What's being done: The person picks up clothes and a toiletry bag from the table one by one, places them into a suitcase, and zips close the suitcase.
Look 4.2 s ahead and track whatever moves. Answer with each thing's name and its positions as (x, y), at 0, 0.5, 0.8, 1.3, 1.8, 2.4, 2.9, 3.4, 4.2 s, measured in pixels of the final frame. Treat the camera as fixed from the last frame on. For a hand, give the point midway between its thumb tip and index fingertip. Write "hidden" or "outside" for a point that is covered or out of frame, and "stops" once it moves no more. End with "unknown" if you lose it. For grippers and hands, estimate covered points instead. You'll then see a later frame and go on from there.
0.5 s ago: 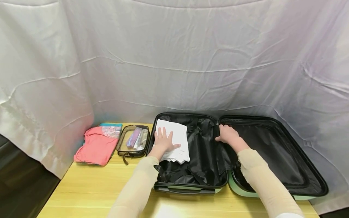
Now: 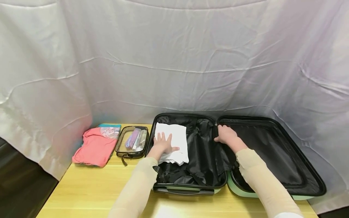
left hand: (176, 140) (176, 136) (173, 129) (168, 122) (158, 115) (135, 120) (114, 127) (99, 130) (93, 140)

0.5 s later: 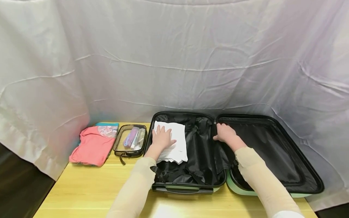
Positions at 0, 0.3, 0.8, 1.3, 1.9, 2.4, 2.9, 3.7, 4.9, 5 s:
left hand: (174, 135) (172, 128) (167, 121) (156, 114) (133, 119) (112, 126) (96, 130) (90, 139) (98, 140) (98, 140)

